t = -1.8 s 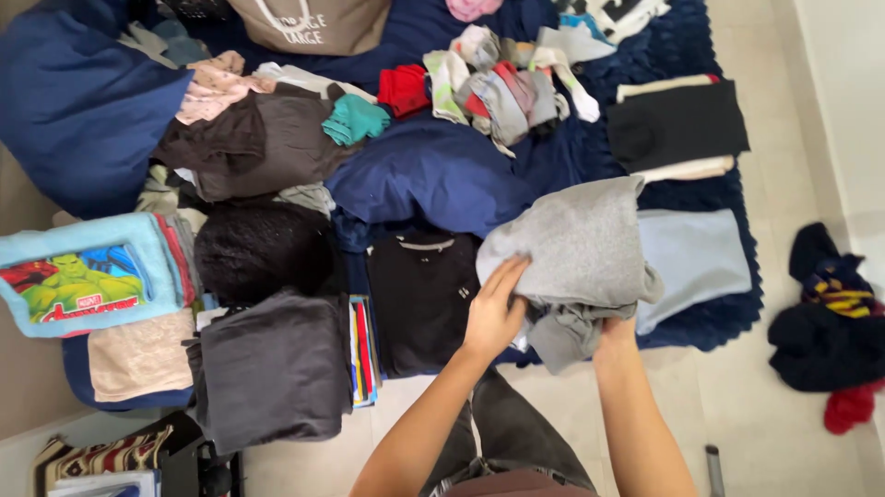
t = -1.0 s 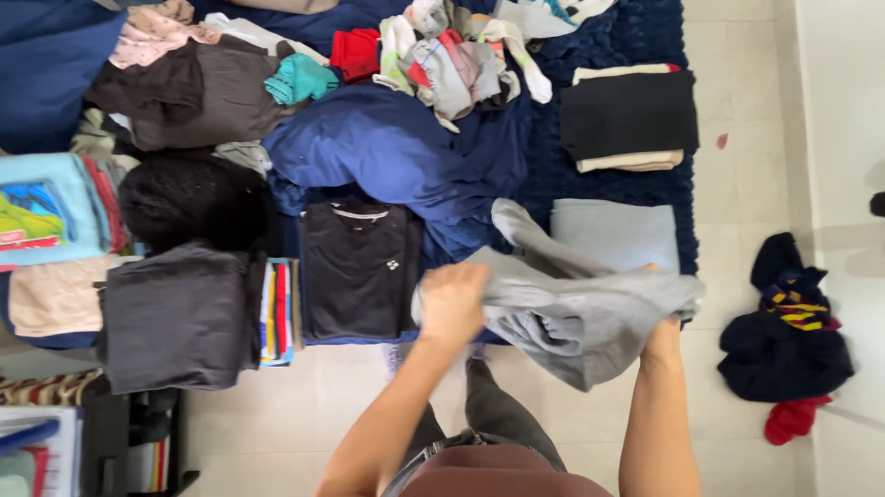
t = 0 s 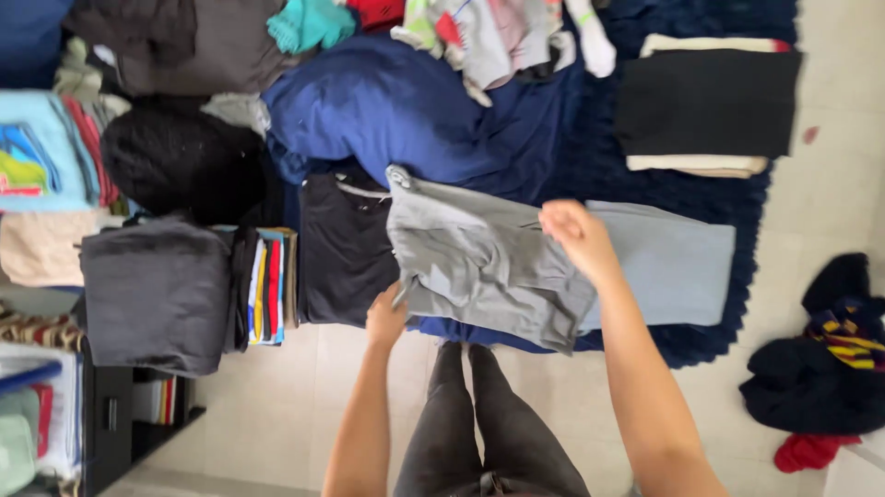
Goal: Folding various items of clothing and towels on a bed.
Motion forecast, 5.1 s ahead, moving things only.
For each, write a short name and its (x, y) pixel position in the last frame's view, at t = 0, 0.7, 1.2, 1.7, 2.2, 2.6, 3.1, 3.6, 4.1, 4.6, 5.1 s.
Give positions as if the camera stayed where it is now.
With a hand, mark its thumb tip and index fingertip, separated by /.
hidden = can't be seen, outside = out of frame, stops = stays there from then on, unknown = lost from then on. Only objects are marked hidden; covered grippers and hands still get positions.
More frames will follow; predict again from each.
grey hoodie: (484, 269) (566, 261) (566, 261) (566, 261) (566, 261) (566, 261) (566, 261) (566, 261) (566, 261) (566, 261) (484, 279)
stack of folded T-shirts with black top shirt: (346, 251) (346, 251) (323, 235) (338, 246) (387, 305) (420, 220) (587, 184) (651, 149) (689, 100) stops
left hand: (404, 304)/(399, 281) (329, 326)/(342, 325) (318, 294)/(334, 289) (336, 305)/(365, 291) (357, 263)/(391, 250) (390, 197)/(433, 183) (560, 77)/(594, 72) (595, 93)/(604, 99) (713, 166)/(719, 125) (619, 183)/(623, 153) (462, 250)/(467, 232)
right hand: (547, 226)/(542, 214) (397, 324)/(418, 329) (384, 285)/(397, 281) (380, 282)/(387, 281) (450, 327)/(436, 289) (538, 302)/(510, 283) (740, 173)/(724, 153) (794, 126)/(778, 113) (741, 135)/(778, 104) (728, 156)/(749, 134) (571, 245)/(582, 228)

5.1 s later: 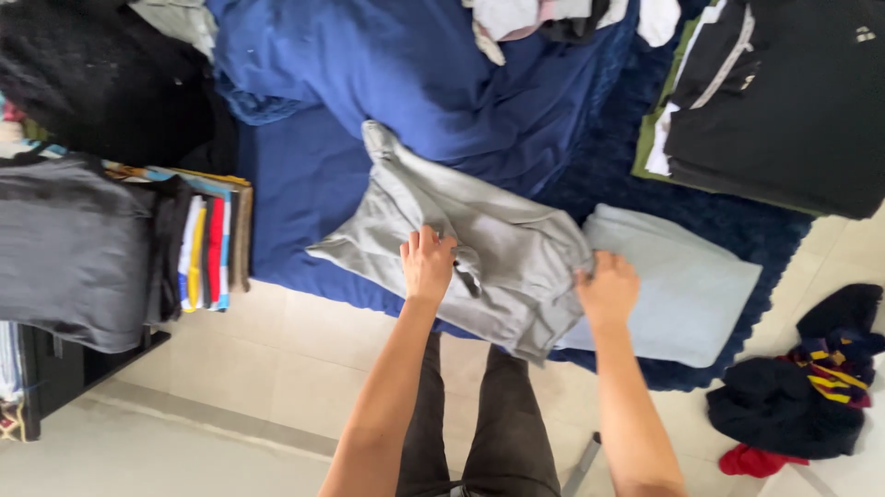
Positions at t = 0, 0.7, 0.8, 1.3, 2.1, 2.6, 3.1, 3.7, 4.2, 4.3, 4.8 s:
grey hoodie: (477, 255) (494, 250) (491, 250) (452, 257) (427, 252) (395, 230) (421, 235) (427, 215) (434, 213) (429, 212) (425, 200)
left hand: (447, 256)/(456, 237) (380, 232)/(360, 220) (374, 233)/(361, 233) (307, 273)/(291, 268) (297, 222)/(275, 232) (341, 208)/(328, 185) (378, 160)/(357, 118) (356, 131)/(348, 128) (358, 124)/(358, 110) (363, 131)/(368, 121) (330, 101)/(310, 73)
right hand: (577, 271)/(596, 255) (581, 272)/(607, 266) (581, 269)/(599, 268) (550, 247)/(566, 239) (519, 282)/(536, 278) (490, 224)/(497, 196) (547, 206)/(553, 205) (587, 175)/(615, 159) (571, 183)/(596, 169) (569, 175)/(581, 147) (585, 164)/(595, 158)

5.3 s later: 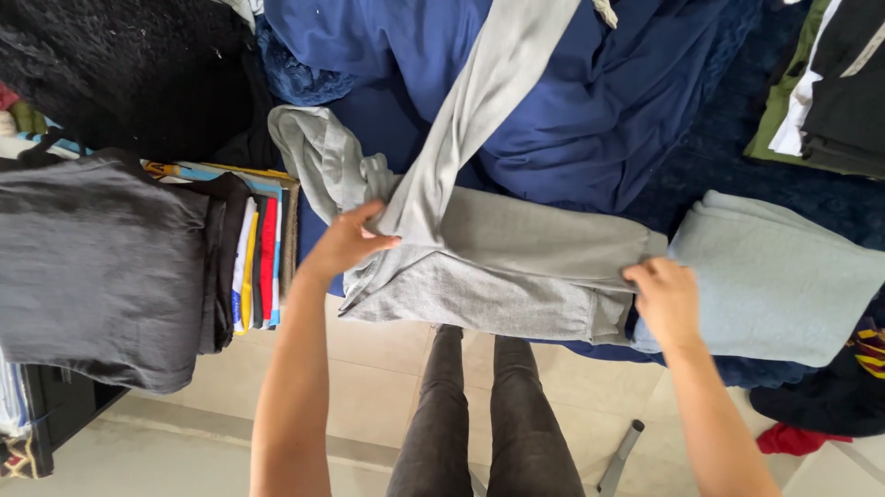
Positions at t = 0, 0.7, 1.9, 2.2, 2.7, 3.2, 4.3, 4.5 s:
left hand: (398, 244)/(379, 203) (423, 233)/(418, 206) (377, 206)/(370, 202) (366, 204)/(367, 201) (396, 215)/(391, 209) (444, 287)/(445, 277) (413, 288)/(435, 288) (416, 256)/(415, 219)
right hand: (640, 286)/(627, 275) (469, 124)/(496, 91) (607, 326)/(609, 319) (675, 331)/(699, 318) (612, 285)/(616, 279) (580, 305)/(585, 266) (617, 326)/(616, 301) (624, 289)/(652, 260)

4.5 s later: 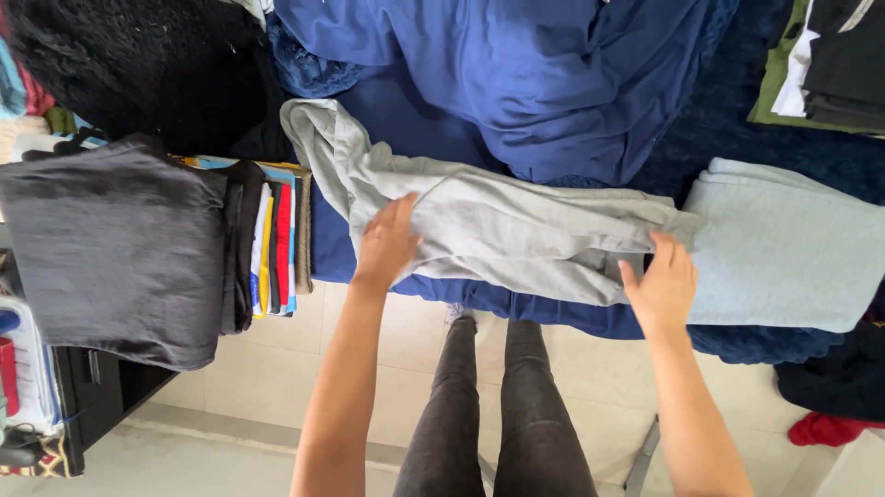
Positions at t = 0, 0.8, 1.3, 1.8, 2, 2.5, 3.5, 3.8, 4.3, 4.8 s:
grey hoodie: (505, 235) (493, 230) (502, 235) (496, 229) (488, 233) (481, 230) (471, 220) (469, 218) (438, 227) (438, 230)
left hand: (419, 237)/(417, 201) (355, 273)/(353, 253) (352, 276)/(353, 252) (354, 275)/(353, 255) (353, 285)/(351, 264) (353, 215)/(328, 211) (395, 178)/(345, 141) (306, 161)/(297, 138) (269, 200)/(245, 191) (254, 222)/(254, 216)
right hand: (622, 264)/(647, 232) (626, 257)/(643, 248) (665, 247)/(691, 243) (564, 282)/(594, 238) (558, 278)/(599, 229) (537, 262)/(554, 218) (533, 260)/(557, 193) (534, 257)/(557, 191) (438, 262)/(424, 213) (431, 245)/(430, 185)

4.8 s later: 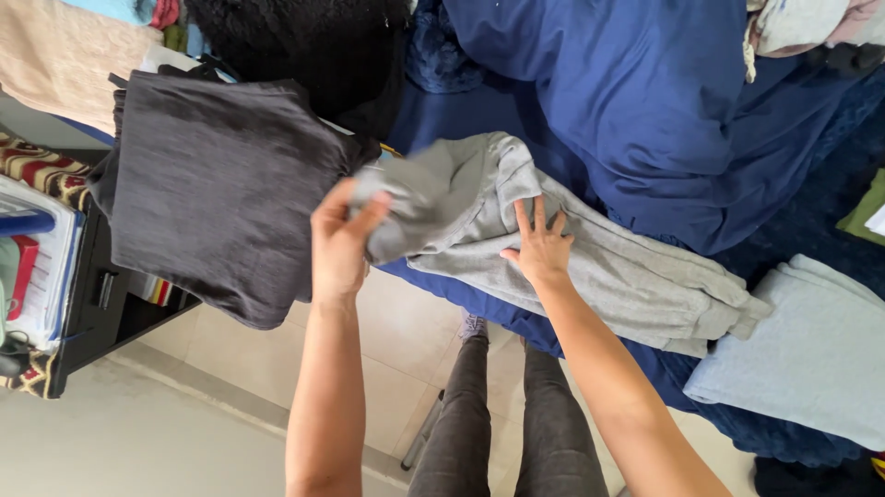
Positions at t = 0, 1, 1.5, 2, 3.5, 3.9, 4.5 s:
grey hoodie: (574, 255) (580, 254) (605, 263) (669, 308) (532, 292) (501, 211) (500, 227)
left hand: (386, 200)/(385, 193) (435, 257)/(415, 233) (460, 249)/(469, 246) (666, 277)/(671, 237) (470, 331)/(481, 285) (438, 285)/(427, 253) (439, 275)/(421, 274)
right hand: (500, 256)/(517, 197) (575, 255)/(580, 218) (489, 263)/(502, 247) (615, 374)/(614, 351) (581, 338)/(564, 321) (551, 278)/(549, 261) (548, 291)/(550, 290)

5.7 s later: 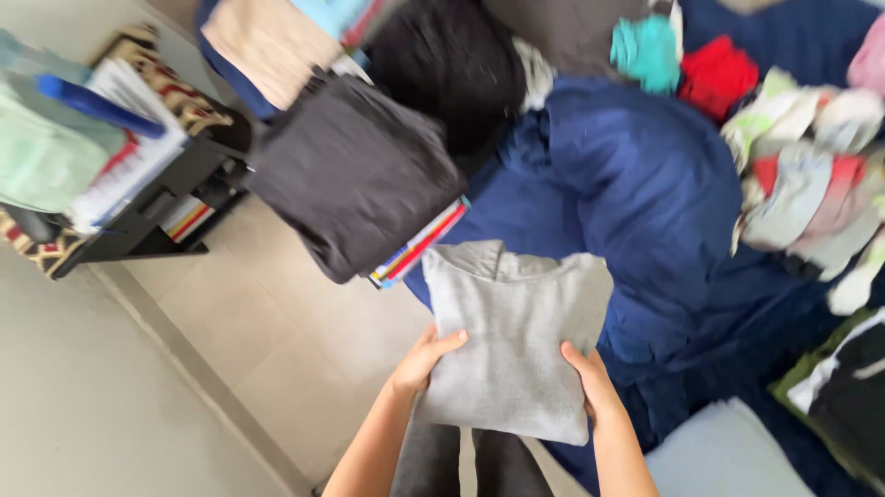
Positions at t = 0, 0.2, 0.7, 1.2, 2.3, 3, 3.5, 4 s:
grey hoodie: (512, 338) (437, 282) (357, 199) (366, 183) stops
left hand: (465, 334)/(466, 314) (398, 310)/(392, 280) (334, 242)/(321, 223) (270, 225)/(206, 200) (434, 194)/(442, 166) (682, 354)/(705, 346) (717, 345)/(735, 340) (736, 285)/(754, 272)
right hand: (566, 342)/(564, 332) (497, 276)/(499, 250) (404, 163)/(425, 141) (339, 180)/(351, 137) (469, 229)/(496, 196) (671, 314)/(736, 305) (687, 336)/(690, 316) (770, 304)/(784, 296)

